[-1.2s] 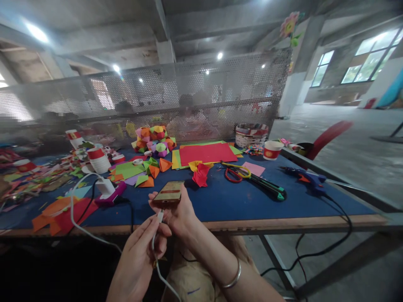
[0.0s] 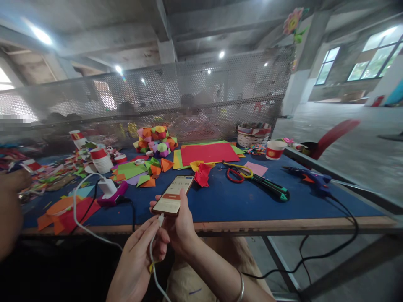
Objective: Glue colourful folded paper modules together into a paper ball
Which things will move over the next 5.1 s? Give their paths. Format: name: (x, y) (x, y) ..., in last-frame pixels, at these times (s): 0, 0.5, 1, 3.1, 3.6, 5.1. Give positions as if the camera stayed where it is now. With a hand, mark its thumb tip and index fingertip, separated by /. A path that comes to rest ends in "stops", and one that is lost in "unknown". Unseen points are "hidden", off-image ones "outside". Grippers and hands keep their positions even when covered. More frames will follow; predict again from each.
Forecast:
smartphone: (174, 195) (175, 194) (173, 193) hidden (200, 128) (198, 128)
white charging cable: (152, 256) (149, 251) (150, 249) (163, 149) (165, 145) (166, 154)
left hand: (164, 219)/(164, 225) (163, 219)/(160, 227) (166, 219)/(160, 222) (150, 155)/(153, 155) (155, 152)/(157, 152) (165, 158)/(162, 158)

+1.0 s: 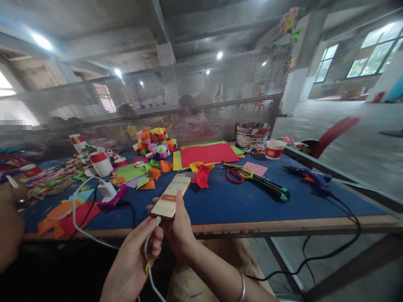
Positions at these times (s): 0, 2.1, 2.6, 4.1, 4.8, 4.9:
smartphone: (172, 195) hidden (199, 129) stops
white charging cable: (147, 253) (155, 163) (158, 156) (162, 162) (170, 179) (169, 180)
left hand: (165, 221)/(159, 225) (149, 158)/(152, 157) (154, 154)/(156, 154) (165, 159)/(162, 160) (169, 163)/(171, 162) (174, 165)/(175, 162)

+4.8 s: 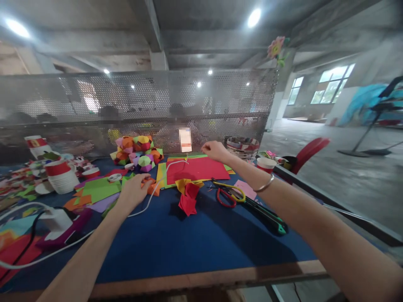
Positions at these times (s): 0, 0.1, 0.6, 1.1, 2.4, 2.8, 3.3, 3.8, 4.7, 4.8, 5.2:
white charging cable: (149, 202) (146, 206) (157, 192) (158, 194) (116, 239) stops
orange folded paper module: (155, 190) (155, 190) (155, 190) (155, 190) (155, 190) (155, 190) (155, 190) (159, 191) (156, 186) (152, 178) (186, 194)
red folded paper modules: (188, 200) (188, 200) (188, 200) (188, 200) (190, 201) (196, 192) (196, 193) (195, 196) (194, 197) (194, 197) (199, 198)
left hand: (149, 181)/(153, 178) (155, 184)/(157, 178) (149, 199)/(164, 184) (147, 203)/(157, 194) (187, 198)/(183, 190) (178, 182)/(180, 179) (154, 189)/(155, 186) (161, 194)/(165, 189) (156, 189)/(158, 188) (157, 182)/(158, 180) (192, 195)/(193, 191)
right hand: (204, 150)/(200, 152) (203, 154)/(198, 158) (196, 169)/(188, 168) (187, 174)/(185, 175) (196, 185)/(195, 184) (205, 177)/(203, 175) (200, 179)/(195, 179) (197, 182)/(189, 183) (193, 186)/(186, 185) (191, 186)/(185, 186) (183, 182)/(187, 182)

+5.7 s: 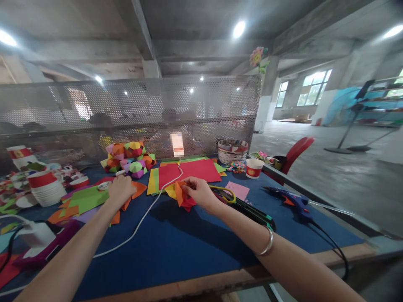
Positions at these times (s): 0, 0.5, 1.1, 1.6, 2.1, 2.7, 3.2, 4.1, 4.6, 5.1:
orange folded paper module: (180, 193) (176, 188) (179, 195) (175, 198) (177, 199) (174, 203) (173, 205) stops
orange folded paper module: (138, 189) (170, 186) (173, 196) (170, 197) (171, 202) stops
left hand: (135, 186)/(135, 185) (169, 185)/(167, 186) (181, 203)/(184, 186) (176, 198)/(176, 193) (178, 199)/(175, 198) (178, 198)/(177, 197) (179, 201)/(178, 198) (181, 194)/(174, 192) (182, 199)/(177, 196) (178, 197)/(175, 196)
right hand: (178, 186)/(179, 187) (181, 183)/(186, 186) (182, 189)/(188, 192) (181, 196)/(179, 190) (179, 199)/(179, 202) (180, 198)/(177, 198) (179, 198)/(177, 198) (182, 196)/(185, 201) (179, 195)/(178, 196) (183, 197)/(175, 199)

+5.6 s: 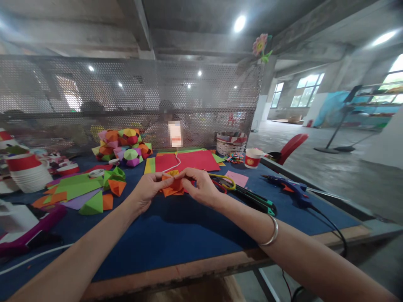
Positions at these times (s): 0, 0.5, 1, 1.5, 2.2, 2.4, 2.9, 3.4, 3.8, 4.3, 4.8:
orange folded paper module: (176, 186) (178, 194) (172, 179) (175, 192) (176, 188) (177, 188) (177, 189) (177, 193) (178, 197) (172, 180) (178, 184)
orange folded paper module: (168, 187) (172, 195) (168, 182) (169, 194) (170, 189) (171, 190) (170, 191) (172, 193) (174, 197) (167, 181) (173, 185)
left hand: (181, 181)/(175, 182) (175, 185)/(175, 188) (164, 175)/(162, 181) (177, 180)/(175, 183) (176, 182)/(173, 181) (177, 183)/(176, 181) (179, 184)/(174, 181) (177, 185)/(176, 183) (173, 189)/(176, 189) (165, 175)/(164, 175) (174, 182)/(172, 178)
right hand: (181, 180)/(174, 182) (181, 186)/(182, 191) (173, 178)/(180, 179) (180, 185)/(179, 186) (180, 184)/(173, 185) (181, 184)/(174, 185) (178, 181)/(174, 182) (178, 183)/(179, 187) (179, 186)/(178, 190) (176, 178)/(179, 177) (183, 184)/(182, 181)

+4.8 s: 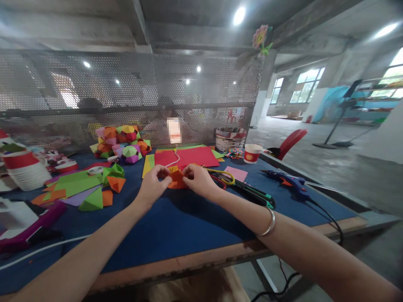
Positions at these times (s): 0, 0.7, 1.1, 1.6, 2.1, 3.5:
orange folded paper module: (173, 181) (170, 183) (168, 185) (169, 186) (170, 190) (169, 180)
right hand: (183, 180)/(182, 177) (180, 176)/(177, 177) (178, 177)/(173, 178) (181, 180)/(175, 183) (177, 178)/(179, 182) (178, 180)/(179, 179)

